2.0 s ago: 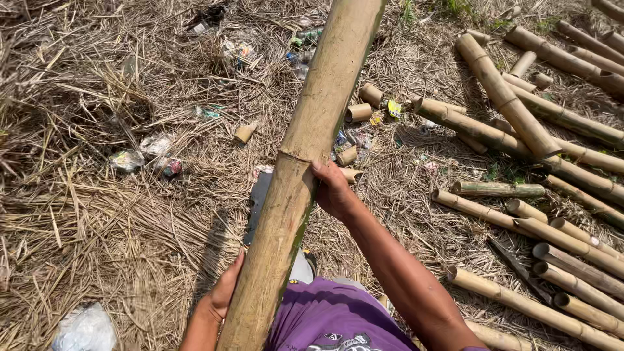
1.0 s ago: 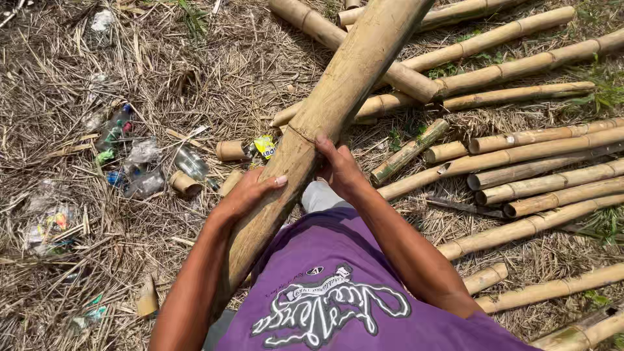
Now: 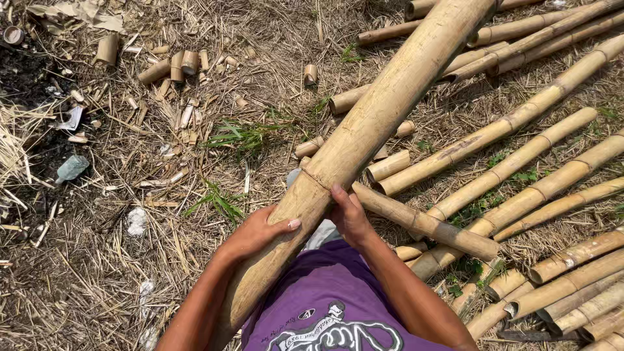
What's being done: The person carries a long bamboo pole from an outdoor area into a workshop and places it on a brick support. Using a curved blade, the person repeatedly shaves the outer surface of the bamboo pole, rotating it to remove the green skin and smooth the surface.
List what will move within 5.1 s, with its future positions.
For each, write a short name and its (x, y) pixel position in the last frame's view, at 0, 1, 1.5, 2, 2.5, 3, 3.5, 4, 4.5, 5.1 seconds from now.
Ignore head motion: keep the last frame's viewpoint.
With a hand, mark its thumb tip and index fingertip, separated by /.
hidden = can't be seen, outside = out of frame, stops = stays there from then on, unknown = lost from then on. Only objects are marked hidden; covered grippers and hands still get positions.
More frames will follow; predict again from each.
long bamboo pole: (327, 171) outside outside outside outside outside outside outside outside outside
left hand: (297, 223)/(292, 218) outside outside outside outside outside outside outside outside outside
right hand: (340, 183)/(319, 180) outside outside outside outside outside outside outside outside outside

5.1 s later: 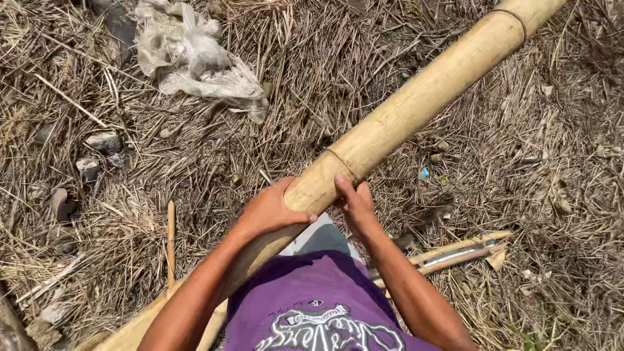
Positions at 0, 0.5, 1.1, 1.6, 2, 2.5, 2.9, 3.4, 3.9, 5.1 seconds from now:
long bamboo pole: (339, 166) outside outside outside outside outside outside outside outside hidden
left hand: (313, 227)/(299, 188) outside outside outside outside outside outside outside outside unknown
right hand: (344, 186)/(342, 181) outside outside outside outside outside outside outside outside unknown

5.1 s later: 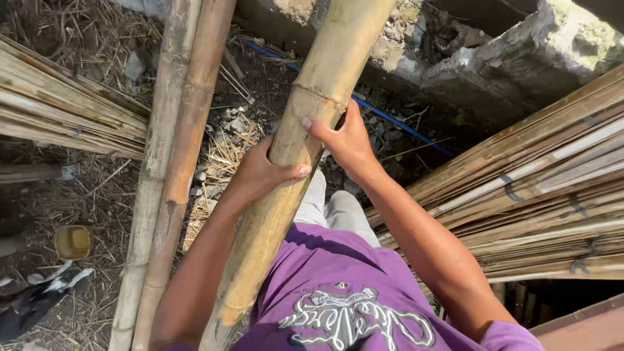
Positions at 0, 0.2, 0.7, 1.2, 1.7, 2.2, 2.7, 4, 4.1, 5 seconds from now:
long bamboo pole: (293, 156) (336, 31) outside hidden hidden hidden hidden hidden hidden hidden
left hand: (304, 178)/(291, 146) (357, 42)/(335, 19) outside unknown
right hand: (306, 129)/(325, 103) outside outside unknown

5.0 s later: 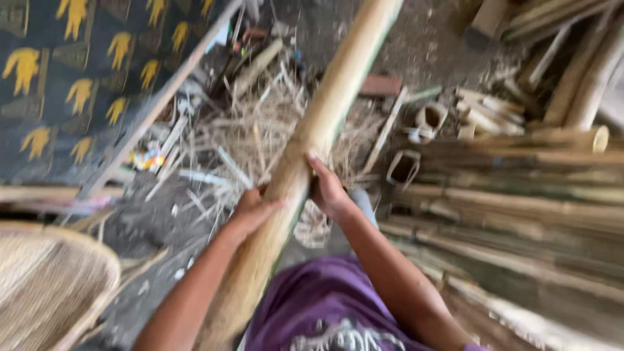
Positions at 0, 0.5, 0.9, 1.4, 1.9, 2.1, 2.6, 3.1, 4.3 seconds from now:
long bamboo pole: (294, 175) (326, 135) (288, 181) (369, 74) stops
left hand: (290, 203)/(286, 190) (299, 195)/(287, 179) (285, 199)/(280, 193) (312, 152)/(314, 150) (398, 51)/(398, 49) outside outside outside (346, 36)/(346, 41)
right hand: (319, 156)/(309, 155) (303, 153)/(316, 154) (291, 184)/(294, 184) (319, 151)/(317, 151) (409, 43)/(402, 47) outside outside outside (330, 54)/(330, 59)

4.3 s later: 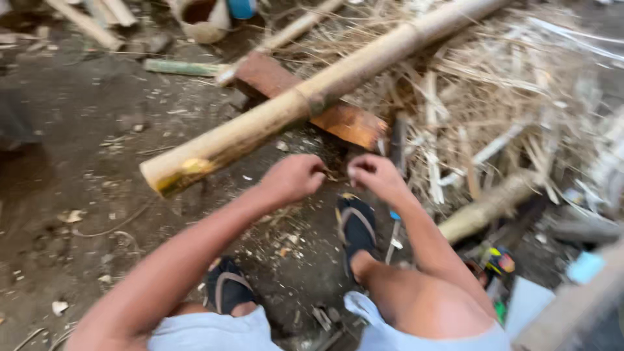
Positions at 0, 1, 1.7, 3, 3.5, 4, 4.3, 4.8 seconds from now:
long bamboo pole: (336, 83) (330, 92) (368, 94) (353, 94) (339, 97) (336, 104) stops
curved blade with blue-tipped handle: (398, 156) (401, 164) (342, 138) (308, 126) (289, 136) (279, 163) (297, 131) (268, 169)
left hand: (321, 178)/(320, 174) (280, 137)/(267, 127) (237, 194)/(206, 174) (260, 203)/(234, 181) (259, 200)/(231, 186) (260, 203)/(232, 188) (262, 203)/(233, 189) (263, 208)/(233, 190)
right hand: (355, 172)/(353, 168) (379, 188)/(388, 190) (347, 191)/(360, 164) (335, 157)/(337, 149) (333, 164)/(330, 152) (336, 158)/(333, 147) (336, 162)/(335, 153) (332, 164)/(329, 156)

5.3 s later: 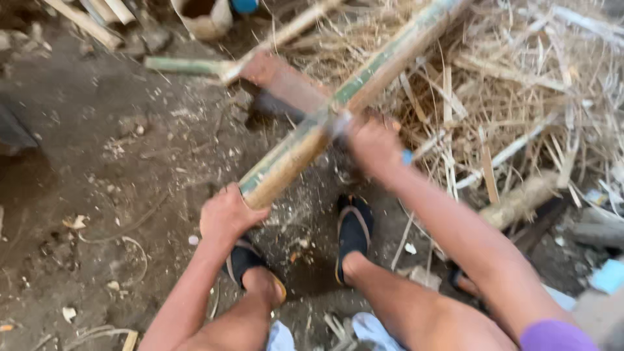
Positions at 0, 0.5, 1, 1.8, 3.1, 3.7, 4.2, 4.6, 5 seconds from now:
long bamboo pole: (341, 105) (345, 100) (347, 102) (348, 100) (366, 80) (404, 67) (308, 71) (337, 99) (346, 105)
curved blade with blue-tipped handle: (312, 115) (365, 82) (409, 72) (354, 114) (408, 70) (400, 94) (354, 102) (356, 106) (316, 138)
thin green strip of bamboo skin: hidden hidden hidden hidden hidden outside (491, 58) stops
left hand: (267, 203)/(236, 193) (268, 208)/(237, 193) (268, 206)/(236, 189) (269, 206)/(238, 191) (377, 99)/(362, 96) (436, 27)/(436, 40) (258, 165)/(220, 114) (278, 198)/(257, 166) (283, 198)/(253, 180)
right hand: (356, 140)/(357, 136) (378, 116)/(385, 116) (418, 96)/(426, 89) (357, 167)/(368, 150) (410, 115)/(421, 90) (398, 119)/(406, 103) (365, 146)/(374, 127) (368, 152)/(378, 131) (350, 177)/(350, 152)

